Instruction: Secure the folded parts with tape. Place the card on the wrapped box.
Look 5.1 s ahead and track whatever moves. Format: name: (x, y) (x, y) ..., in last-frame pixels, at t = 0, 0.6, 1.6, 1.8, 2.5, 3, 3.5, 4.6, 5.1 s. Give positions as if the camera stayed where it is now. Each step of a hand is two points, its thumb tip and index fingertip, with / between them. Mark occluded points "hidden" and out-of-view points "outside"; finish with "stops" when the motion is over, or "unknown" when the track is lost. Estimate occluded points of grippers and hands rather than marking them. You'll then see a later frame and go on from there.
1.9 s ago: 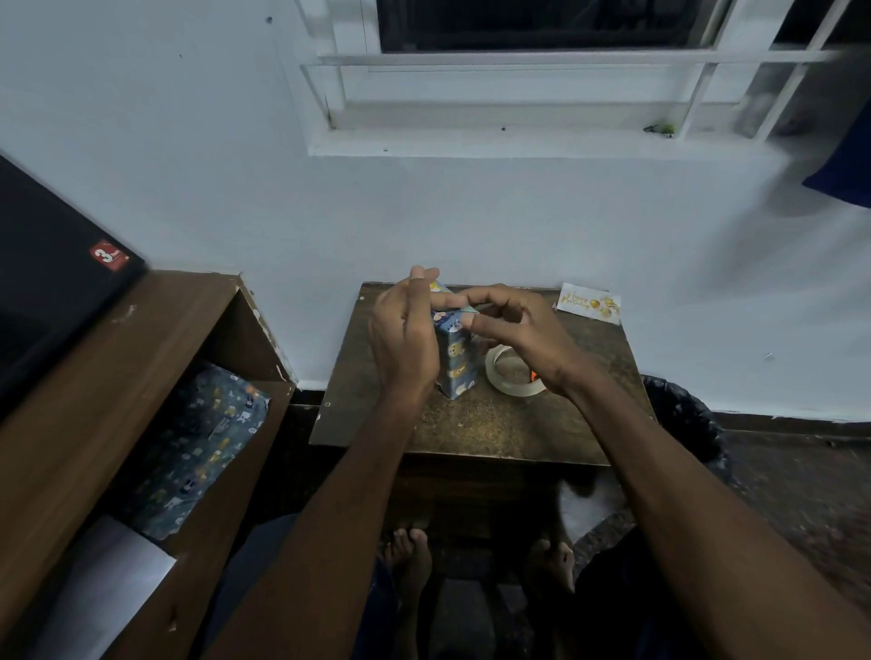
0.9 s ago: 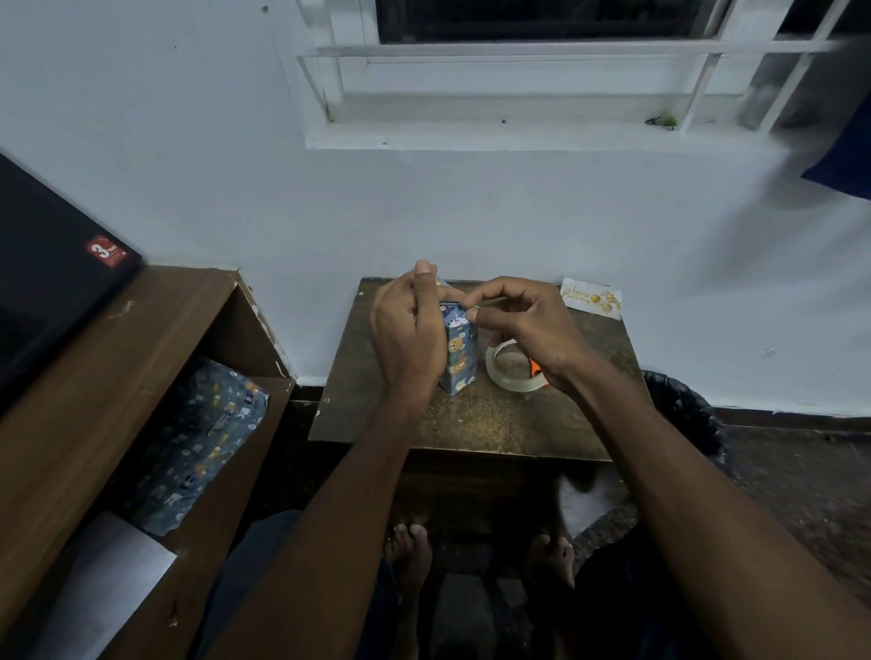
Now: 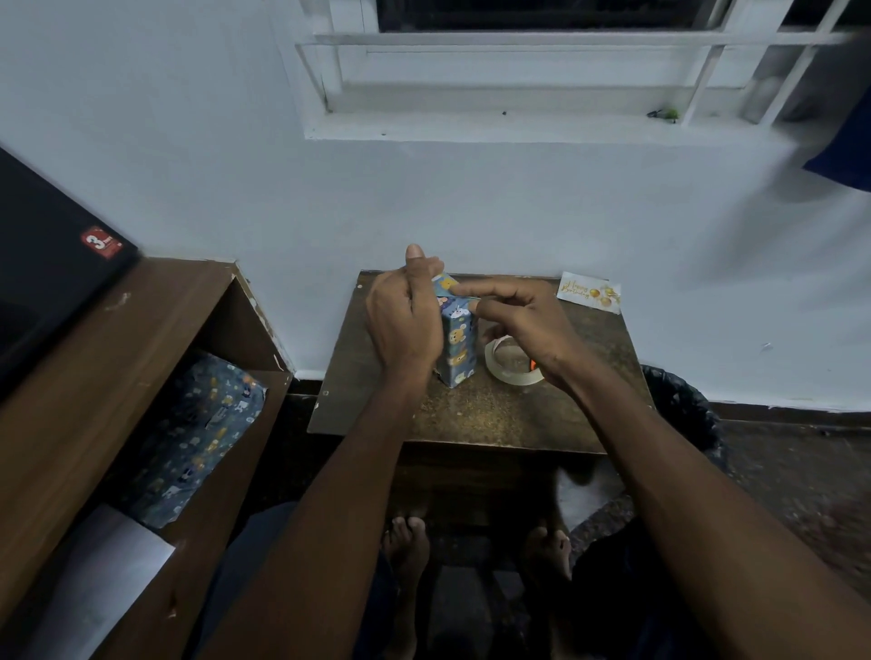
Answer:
box wrapped in blue patterned paper: (452, 333) (442, 313) (457, 326) (449, 320) (417, 312) (425, 341) (422, 340) (422, 340) (435, 329)
white and gold birthday card: (589, 293) (589, 293) (589, 293) (589, 293) (589, 293) (589, 293) (589, 293) (494, 283) (461, 271)
left hand: (407, 250)/(441, 268) (417, 257)/(395, 255) (463, 378)/(461, 288) (443, 373)/(426, 272) (422, 291)/(361, 272) (420, 323)/(375, 307) (522, 301)/(521, 291) (465, 270)/(463, 240) (438, 340)/(424, 321)
right hand: (478, 306)/(460, 288) (462, 313)/(467, 296) (469, 323)/(471, 305) (474, 321)/(472, 297) (424, 319)/(431, 316) (461, 313)/(454, 322) (531, 297)/(518, 299) (512, 299)/(534, 257) (484, 293)/(493, 274)

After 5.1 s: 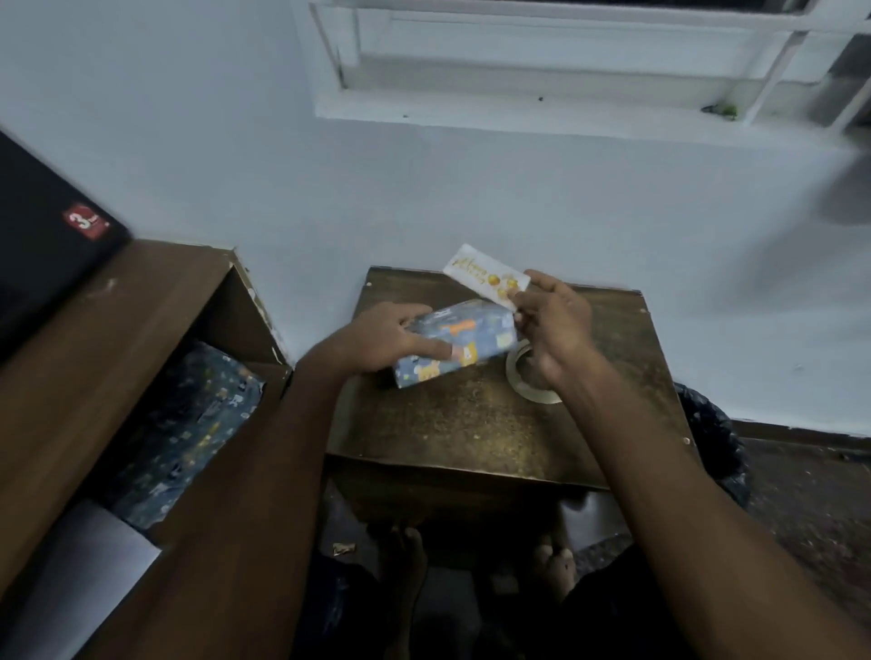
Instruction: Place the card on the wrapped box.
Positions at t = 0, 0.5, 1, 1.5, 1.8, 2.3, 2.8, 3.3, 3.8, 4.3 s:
box wrapped in blue patterned paper: (453, 340) (440, 326) (433, 333) (428, 322) (428, 324) (428, 304) (427, 289) (429, 287) (427, 285) (433, 299)
white and gold birthday card: (486, 278) (488, 244) (483, 241) (466, 247) (469, 252) (465, 240) hidden hidden hidden (505, 253)
left hand: (458, 356)/(440, 329) (402, 296)/(436, 334) (416, 333)/(435, 333) (413, 325)/(423, 315) (418, 336)/(428, 319) (409, 308)/(424, 302) (404, 298)/(422, 291) (406, 295)/(422, 291) (404, 293)/(422, 290) (420, 314)/(432, 300)
right hand: (509, 303)/(519, 281) (500, 280)/(506, 262) (508, 270)/(503, 248) (480, 305)/(486, 255) (474, 301)/(487, 258) (459, 326)/(476, 259) (445, 339)/(481, 256) (443, 340)/(477, 262) (436, 327)/(480, 263) (477, 294)/(493, 264)

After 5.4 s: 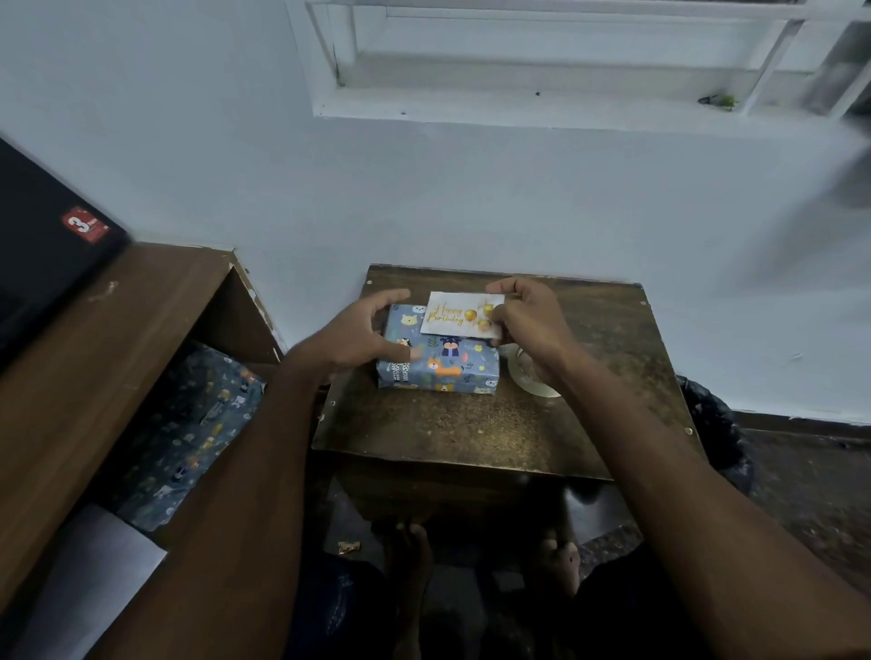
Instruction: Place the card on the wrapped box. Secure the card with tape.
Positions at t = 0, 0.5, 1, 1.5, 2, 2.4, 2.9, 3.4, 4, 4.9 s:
white and gold birthday card: (463, 314) (461, 313) (455, 319) (439, 336) (489, 283) (440, 332) (439, 336) (425, 331) stops
roll of clear tape: (542, 367) (542, 367) (542, 367) (542, 367) (542, 367) (542, 367) (542, 367) (553, 365) (593, 331) (560, 354)
left hand: (416, 360)/(410, 298) (403, 360)/(416, 308) (395, 318)/(409, 304) (430, 362)/(423, 306) (418, 331)/(415, 302) (433, 348)/(426, 296) (442, 365)/(431, 307) (528, 327)/(535, 322) (542, 296)/(551, 315) (522, 293)/(526, 301)
right hand: (501, 317)/(490, 297) (499, 314)/(492, 294) (489, 317)/(476, 296) (464, 329)/(464, 309) (520, 296)/(515, 290) (470, 321)/(466, 306) (470, 315)/(470, 301) (550, 404)/(550, 381) (583, 305)/(573, 311) (544, 326)/(540, 329)

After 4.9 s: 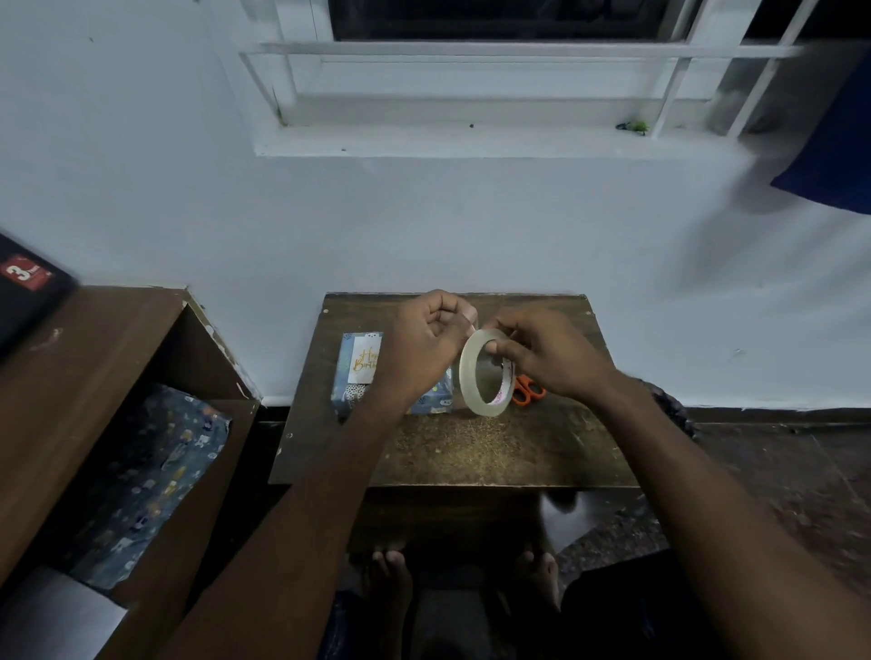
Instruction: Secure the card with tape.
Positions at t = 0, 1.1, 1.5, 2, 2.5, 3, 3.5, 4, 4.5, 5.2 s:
roll of clear tape: (487, 372) (481, 382) (481, 384) (468, 378) (471, 373) stops
orange-handled scissors: (521, 384) (521, 384) (521, 384) (521, 384) (511, 372) (511, 372) (512, 369) (526, 334) (507, 337) (508, 332)
left hand: (464, 314)/(469, 320) (462, 310)/(458, 312) (477, 327)/(463, 308) (472, 338)/(465, 309) (450, 328)/(478, 302) (445, 318)/(473, 298) (446, 315)/(471, 297) (443, 314)/(468, 295) (454, 312)/(482, 296) (455, 323)/(483, 296)
right hand: (489, 343)/(485, 346) (484, 371)/(480, 382) (484, 368)/(476, 379) (514, 371)/(506, 355) (528, 371)/(528, 361) (525, 377)/(520, 362) (520, 369)/(524, 354) (543, 357)/(529, 337) (517, 358)/(505, 336) (520, 348)/(509, 323)

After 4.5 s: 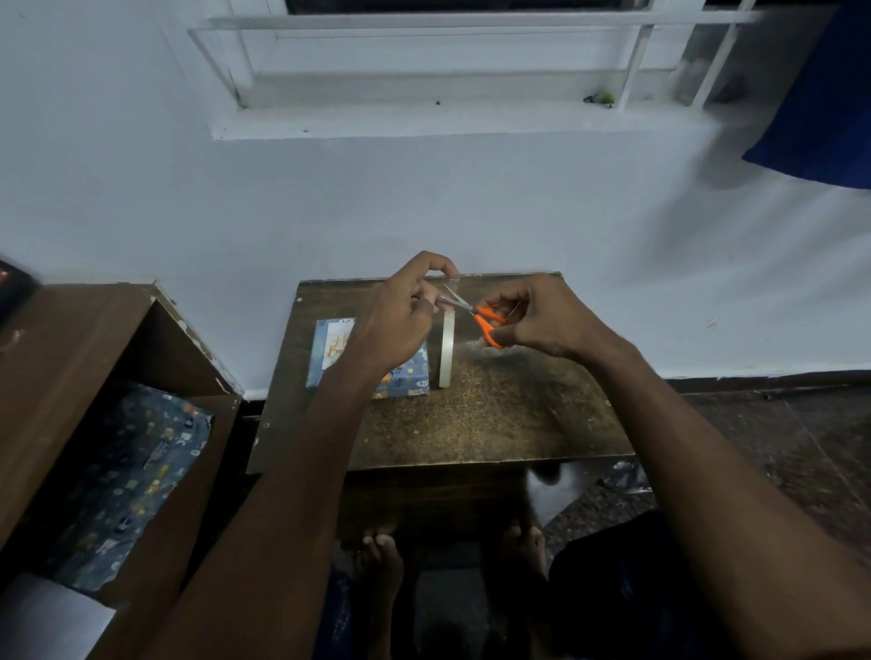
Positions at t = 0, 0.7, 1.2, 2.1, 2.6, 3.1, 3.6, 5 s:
roll of clear tape: (446, 348) (445, 348) (445, 346) (440, 349) (457, 328) (456, 319) (451, 325) (449, 325)
orange-handled scissors: (478, 314) (479, 310) (494, 313) (491, 356) stops
small piece of clear tape: hidden (453, 286) (446, 279) (439, 255) (420, 238) (359, 261) (337, 313) (334, 316)
left hand: (425, 292)/(452, 275) (426, 303)/(452, 274) (435, 307)/(443, 267) (445, 295)/(429, 250) (457, 280)/(411, 233) (361, 296)/(346, 251) (312, 324)/(333, 313) (293, 326)/(323, 318)
right hand: (490, 336)/(478, 314) (493, 326)/(481, 302) (507, 330)/(499, 316) (451, 322)/(446, 325) (471, 306)/(462, 300) (466, 324)/(471, 322) (439, 327)/(440, 319) (359, 330)/(346, 316)

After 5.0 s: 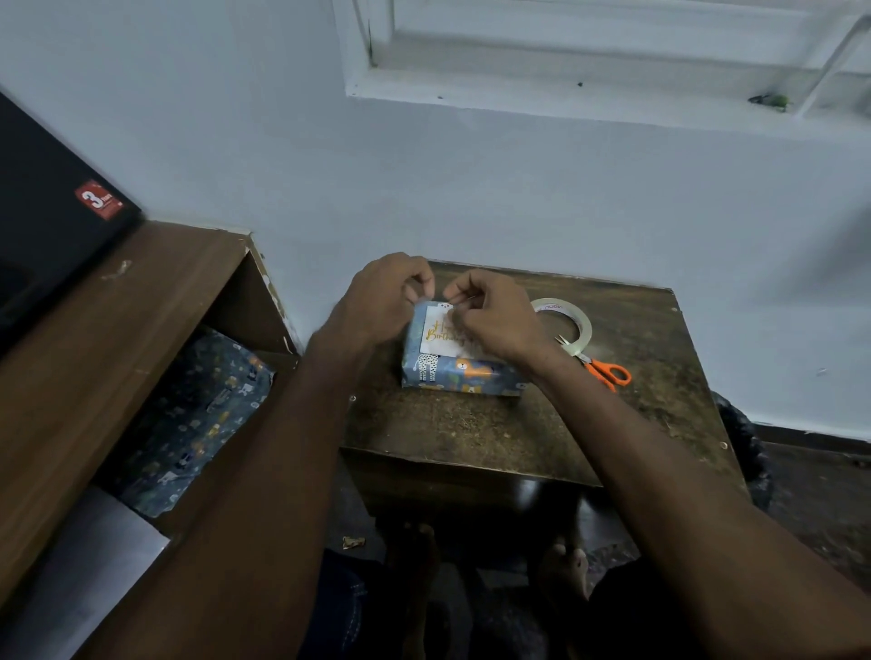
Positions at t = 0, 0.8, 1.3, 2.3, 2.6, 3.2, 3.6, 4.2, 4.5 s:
roll of clear tape: (557, 328) (557, 328) (557, 328) (557, 328) (558, 328) (589, 323) (586, 325) (579, 352) (579, 349)
left hand: (392, 301)/(425, 298) (396, 311)/(434, 304) (406, 310)/(434, 302) (427, 295)/(451, 282) (499, 296)/(524, 295) (552, 292)/(566, 273) (581, 287)/(587, 285) (563, 266)/(557, 277) (561, 261)/(560, 269)
right hand: (461, 317)/(450, 301) (459, 326)/(442, 322) (447, 329)/(433, 330) (498, 302)/(473, 283) (562, 351)/(556, 331) (630, 298)/(612, 309) (629, 292)/(602, 302) (576, 326)/(575, 341) (575, 326)/(574, 341)

